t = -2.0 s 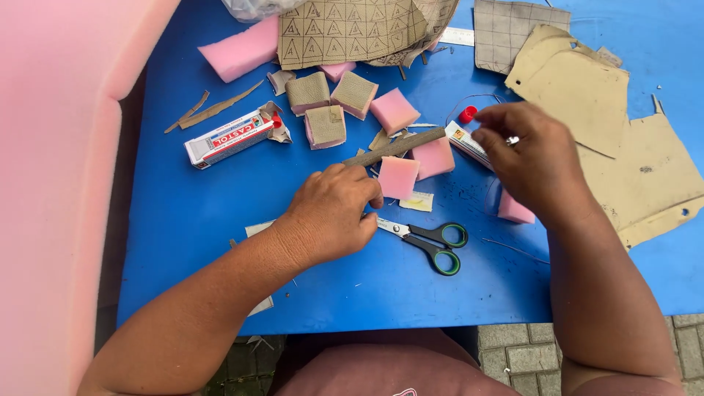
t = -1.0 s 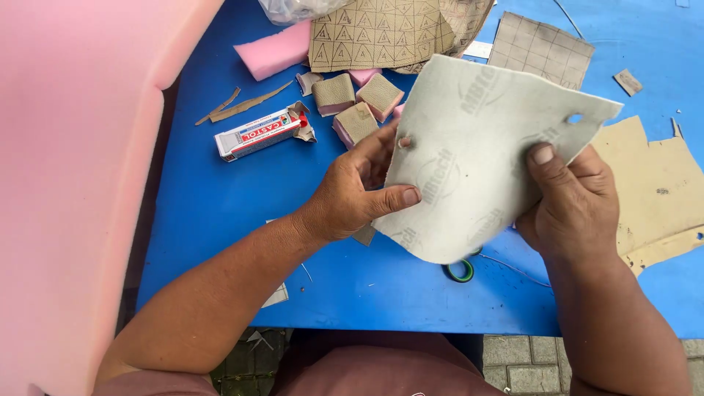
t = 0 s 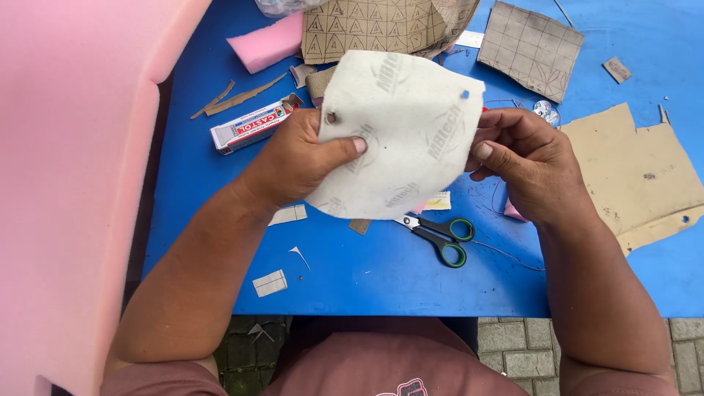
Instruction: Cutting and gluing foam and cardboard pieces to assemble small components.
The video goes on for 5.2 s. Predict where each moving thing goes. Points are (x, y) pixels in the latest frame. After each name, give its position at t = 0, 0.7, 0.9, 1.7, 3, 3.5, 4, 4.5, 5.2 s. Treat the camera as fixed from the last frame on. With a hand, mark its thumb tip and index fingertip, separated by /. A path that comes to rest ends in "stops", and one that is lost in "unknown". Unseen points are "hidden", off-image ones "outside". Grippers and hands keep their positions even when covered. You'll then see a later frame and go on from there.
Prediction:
beige leatherette sheet with white backing: (398, 134) (341, 226) (364, 238) (393, 253) (415, 256) (412, 262) (413, 264) (406, 266) (435, 82)
pink foam cube: (445, 154) (445, 154) (443, 154) (438, 202) (433, 209) (431, 213) (420, 228) (415, 203) (391, 116)
left hand: (366, 146)/(382, 130) (337, 211)/(360, 217) (366, 204)/(381, 215) (393, 216)/(429, 180) (408, 230)/(433, 192) (396, 253)/(434, 214) (397, 244)/(400, 229) (424, 232)/(408, 213) (413, 118)/(384, 104)
right hand: (479, 148)/(475, 121) (463, 154)/(459, 130) (440, 167)/(455, 130) (458, 216)/(464, 172) (449, 227)/(470, 198) (452, 225)/(470, 205) (462, 238)/(445, 198) (428, 221)/(440, 167) (451, 252)/(464, 230)

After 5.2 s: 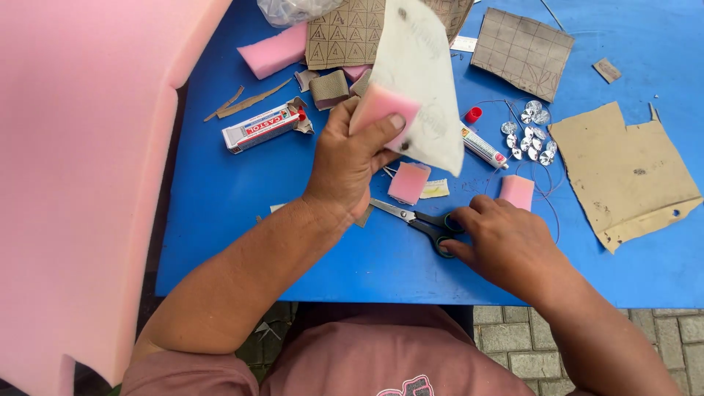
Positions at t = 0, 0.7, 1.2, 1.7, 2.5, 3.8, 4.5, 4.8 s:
beige leatherette sheet with white backing: (420, 82) (398, 148) (394, 153) (404, 163) (406, 169) (417, 157) (416, 162) (411, 163)
black and green scissors: (422, 222) (486, 274) (433, 273) (415, 260) (411, 250) (413, 230) (429, 222) (423, 225)
pink foam cube: (385, 114) (369, 189) (374, 194) (380, 202) (380, 207) (386, 190) (436, 110) (436, 110)
left hand: (403, 115)/(379, 104) (382, 187)/(372, 172) (384, 191)/(374, 178) (391, 202)/(379, 187) (393, 208)/(382, 192) (393, 219)/(376, 174) (329, 154)/(338, 161) (395, 176)/(383, 158)
right hand: (445, 243)/(458, 222) (519, 303)/(537, 307) (457, 315)/(431, 333) (420, 304)/(406, 309) (419, 291)/(414, 306) (425, 262)/(412, 285) (449, 255)/(426, 280) (440, 261)/(419, 281)

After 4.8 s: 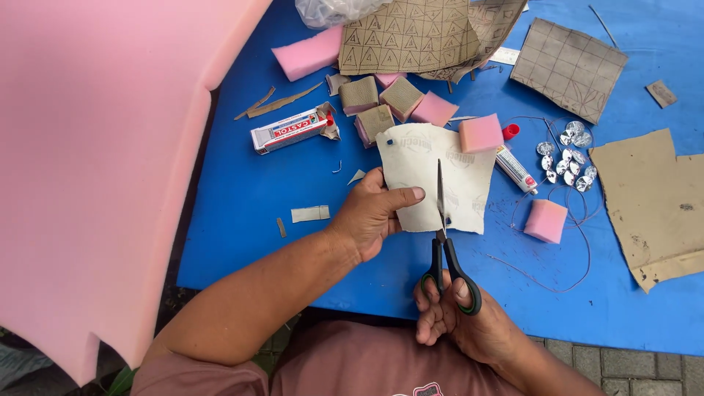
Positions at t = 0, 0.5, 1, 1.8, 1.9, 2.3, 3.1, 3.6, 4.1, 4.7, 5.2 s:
beige leatherette sheet with white backing: (438, 178) (430, 176) (421, 174) (419, 179) (417, 175) (415, 177) (415, 178) (414, 177) (413, 183) (415, 185) (419, 190)
black and green scissors: (444, 244) (439, 246) (435, 245) (438, 244) (437, 243) (435, 242) (439, 234) (433, 232) (434, 228) stops
left hand: (420, 191)/(409, 169) (425, 199)/(407, 160) (420, 202)/(403, 163) (417, 184)/(405, 152) (413, 177)/(398, 139) (414, 182)/(400, 143) (416, 187)/(401, 146) (404, 177)/(401, 146) (410, 181)/(398, 146) (408, 174)/(403, 153) (405, 174)/(386, 144)
right hand: (459, 283)/(435, 299) (445, 286)/(431, 296) (438, 285)/(429, 293) (444, 285)/(428, 287) (448, 285)/(430, 290) (437, 283)/(435, 291) (441, 277)/(438, 285) (429, 275)/(436, 277) (435, 271)/(435, 280) (426, 266)/(438, 275) (435, 268)/(437, 276)

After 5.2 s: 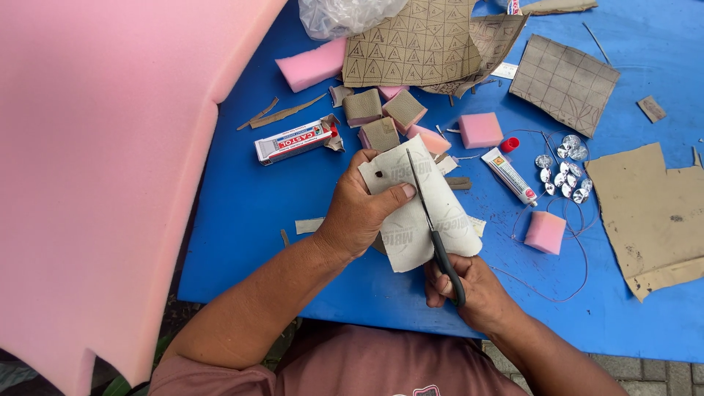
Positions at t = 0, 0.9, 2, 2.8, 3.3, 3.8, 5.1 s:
beige leatherette sheet with white backing: (424, 204) (429, 206) (424, 208) (424, 201) (426, 200) (429, 196) (432, 187)
black and green scissors: (437, 236) (440, 230) (433, 241) (431, 228) (425, 225) (429, 225) (435, 209)
left hand: (411, 188)/(391, 158) (413, 185)/(417, 173) (409, 180)/(419, 182) (408, 182)/(421, 186) (406, 177)/(401, 189) (402, 180)/(406, 194) (413, 192)/(411, 196)
right hand: (440, 281)/(440, 287) (448, 273)/(447, 279) (447, 285)/(419, 290) (432, 270)/(426, 289) (428, 269)/(429, 286) (434, 266)/(432, 281) (437, 245)/(424, 257)

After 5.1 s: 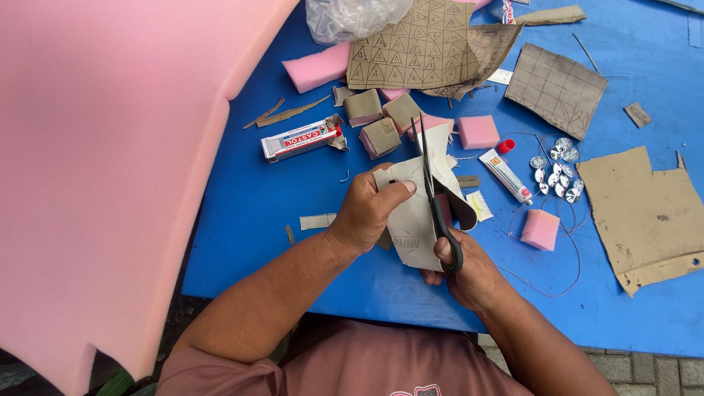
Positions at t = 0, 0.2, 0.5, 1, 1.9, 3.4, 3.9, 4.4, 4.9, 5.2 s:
beige leatherette sheet with white backing: (436, 181) (435, 180) (434, 179) (436, 179) (437, 176) (444, 170) (495, 120) stops
narrow beige leatherette strip with hole: hidden hidden hidden hidden hidden (396, 172) (347, 192) (387, 241) (374, 211) (382, 209)
black and green scissors: (436, 207) (428, 221) (427, 221) (425, 218) (423, 211) (452, 155) (616, 41) (413, 181) (468, 159) (455, 170)
left hand: (416, 187)/(415, 190) (405, 180)/(404, 183) (412, 179)/(411, 183) (415, 182)/(413, 190) (406, 172)/(406, 182) (381, 163)/(385, 127) (314, 115)/(384, 100) (375, 160)/(452, 187) (382, 178)/(409, 157) (394, 195)/(430, 177)
right hand: (438, 241)/(425, 253) (429, 261)/(421, 270) (423, 260)/(419, 270) (425, 256)/(423, 271) (424, 248)/(424, 265) (474, 192)/(482, 170) (574, 85)/(606, 83) (431, 201)/(435, 177) (479, 182)/(501, 173) (474, 197)/(497, 185)

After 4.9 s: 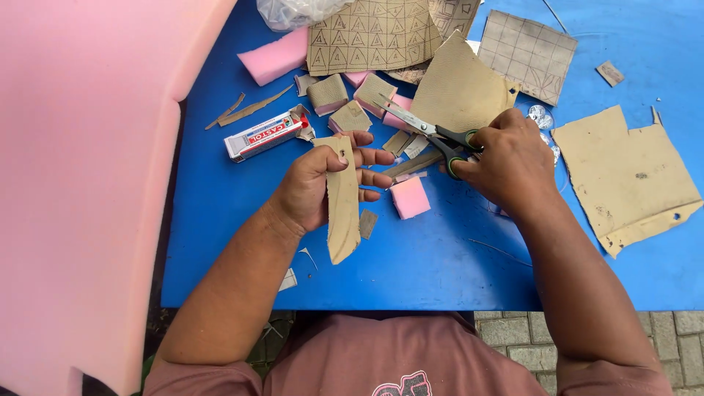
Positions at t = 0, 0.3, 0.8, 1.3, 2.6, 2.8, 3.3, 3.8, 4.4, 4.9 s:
narrow beige leatherette strip with hole: (342, 200) (348, 198) (390, 211) (371, 205) (361, 201) (361, 203) (361, 205) (363, 209) (372, 203) (378, 206)
black and green scissors: (438, 135) (427, 149) (437, 151) (442, 152) (422, 192) (424, 192) (423, 197) (421, 198) (428, 199) (428, 199)
left hand: (345, 166)/(372, 140) (358, 182)/(395, 159) (386, 195)/(404, 167) (389, 183)/(398, 179) (390, 179)/(394, 172) (388, 177)/(394, 170) (385, 187)/(390, 185) (396, 185)/(400, 187) (387, 180)/(393, 181) (393, 185)/(397, 181)
right hand: (452, 158)/(473, 146) (447, 174)/(470, 159) (472, 165)/(466, 158) (472, 173)/(483, 175) (439, 242)/(460, 215) (441, 236)/(470, 215) (439, 245)/(464, 216) (439, 249)/(458, 218) (446, 238)/(461, 221) (445, 239)/(458, 221)

